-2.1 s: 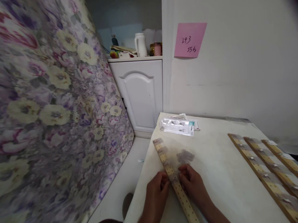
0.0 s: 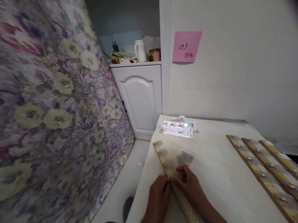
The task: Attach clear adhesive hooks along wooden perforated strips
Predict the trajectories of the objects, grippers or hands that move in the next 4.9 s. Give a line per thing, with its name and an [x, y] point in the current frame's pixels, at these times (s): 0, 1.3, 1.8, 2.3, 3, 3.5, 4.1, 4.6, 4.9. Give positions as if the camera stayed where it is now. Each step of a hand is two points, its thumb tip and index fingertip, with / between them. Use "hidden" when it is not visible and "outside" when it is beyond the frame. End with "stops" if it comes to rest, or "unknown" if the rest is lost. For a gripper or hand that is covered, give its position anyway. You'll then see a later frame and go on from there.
clear adhesive hook: [188, 157] [189, 158] [189, 155] [192, 158] [188, 179] [183, 173] [190, 169] [180, 183] [176, 187]
right hand: [177, 179]/[178, 172] [193, 161]/[194, 159] [193, 157]/[194, 159] [197, 161]/[198, 162] [193, 179]/[194, 184] [189, 177]/[190, 174] [194, 174]/[196, 178] [189, 188]/[186, 191] [186, 192]/[180, 195]

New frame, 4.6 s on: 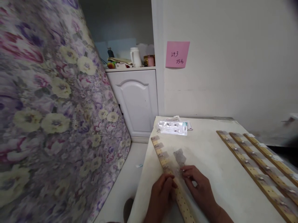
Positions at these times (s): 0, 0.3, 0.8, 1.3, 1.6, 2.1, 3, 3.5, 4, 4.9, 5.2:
clear adhesive hook: [178, 173] [174, 176] [176, 179] [175, 183] [175, 182] [173, 183] stops
left hand: [172, 178]/[175, 182] [173, 176]/[173, 187] [172, 178]/[172, 188] [174, 180]/[175, 189] [173, 181]/[176, 188] [170, 184]/[169, 189] stops
right hand: [186, 177]/[183, 180] [183, 180]/[178, 184] [181, 175]/[180, 177] [177, 180]/[178, 174] [180, 177]/[179, 175] [177, 177]/[176, 178] [178, 176]/[177, 177] [177, 177]/[176, 176] stops

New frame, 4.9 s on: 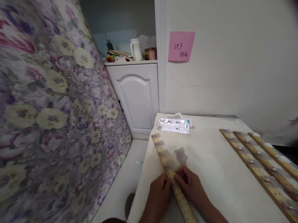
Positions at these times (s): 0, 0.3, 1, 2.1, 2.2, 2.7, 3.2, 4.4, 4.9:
clear adhesive hook: [182, 158] [182, 158] [184, 161] [186, 178] [184, 183] [185, 190] [184, 195] [183, 200] [184, 201]
left hand: [169, 181]/[168, 188] [170, 180]/[169, 187] [170, 181]/[169, 188] [174, 182]/[178, 194] [175, 184]/[180, 196] [182, 194]/[178, 204] [185, 199]/[184, 207] [180, 210]/[178, 208] [182, 212]/[180, 210]
right hand: [177, 177]/[178, 176] [177, 178]/[178, 175] [189, 169]/[189, 170] [196, 185]/[191, 185] [196, 193]/[190, 191] [200, 199]/[191, 194] [200, 196]/[192, 189] [189, 198]/[189, 195] [189, 198]/[190, 195]

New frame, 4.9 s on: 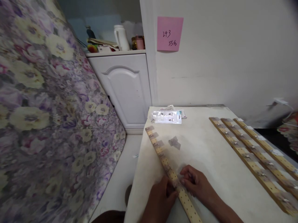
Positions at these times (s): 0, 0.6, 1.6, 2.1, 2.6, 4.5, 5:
left hand: [176, 194]/[174, 192] [176, 193]/[175, 193] [174, 193]/[174, 189] [174, 193]/[176, 188] [175, 193]/[177, 189] [163, 180]/[166, 183] [174, 195]/[176, 186]

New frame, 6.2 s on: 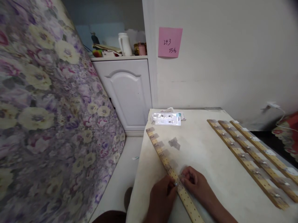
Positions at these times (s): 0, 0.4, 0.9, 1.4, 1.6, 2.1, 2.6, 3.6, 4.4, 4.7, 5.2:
clear adhesive hook: [177, 182] [177, 182] [178, 181] [177, 176] stops
clear adhesive hook: [175, 144] [175, 144] [175, 144] [175, 144] [175, 144] [175, 144] [175, 144] [197, 152] [208, 172] [203, 190] [204, 191]
left hand: [175, 188]/[177, 189] [175, 188]/[177, 188] [174, 191]/[177, 189] [159, 174]/[160, 172] [157, 174]/[159, 172] [159, 175]/[160, 176] [159, 174]/[161, 175] [162, 172]/[163, 175] [171, 187]/[170, 187] [184, 199]/[182, 197] [202, 193]/[193, 185]
right hand: [183, 179]/[185, 181] [181, 180]/[183, 179] [182, 178]/[183, 176] [187, 210]/[189, 201] [188, 205]/[188, 201] [182, 198]/[184, 193] [183, 155]/[184, 153] [203, 153]/[198, 153] [212, 167]/[208, 167] [208, 181]/[205, 179] [207, 185]/[204, 184]

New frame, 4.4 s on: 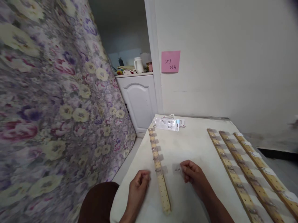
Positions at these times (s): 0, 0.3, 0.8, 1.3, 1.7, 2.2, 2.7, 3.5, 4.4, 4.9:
clear adhesive hook: [177, 168] [167, 180] [168, 180] [167, 181] [167, 189] [163, 191] [163, 187] stops
left hand: [149, 174]/[150, 176] [154, 184]/[155, 184] [166, 181]/[166, 177] [166, 182]/[163, 189] [165, 185]/[165, 197] [162, 187]/[159, 195] [160, 183]/[158, 189] stops
right hand: [183, 166]/[183, 167] [175, 175]/[176, 175] [173, 177]/[174, 178] [170, 177]/[170, 177] [168, 185]/[173, 185] [166, 189]/[169, 185] [167, 187]/[172, 191] [167, 185]/[171, 189] [168, 185]/[171, 189] [169, 184]/[170, 184]

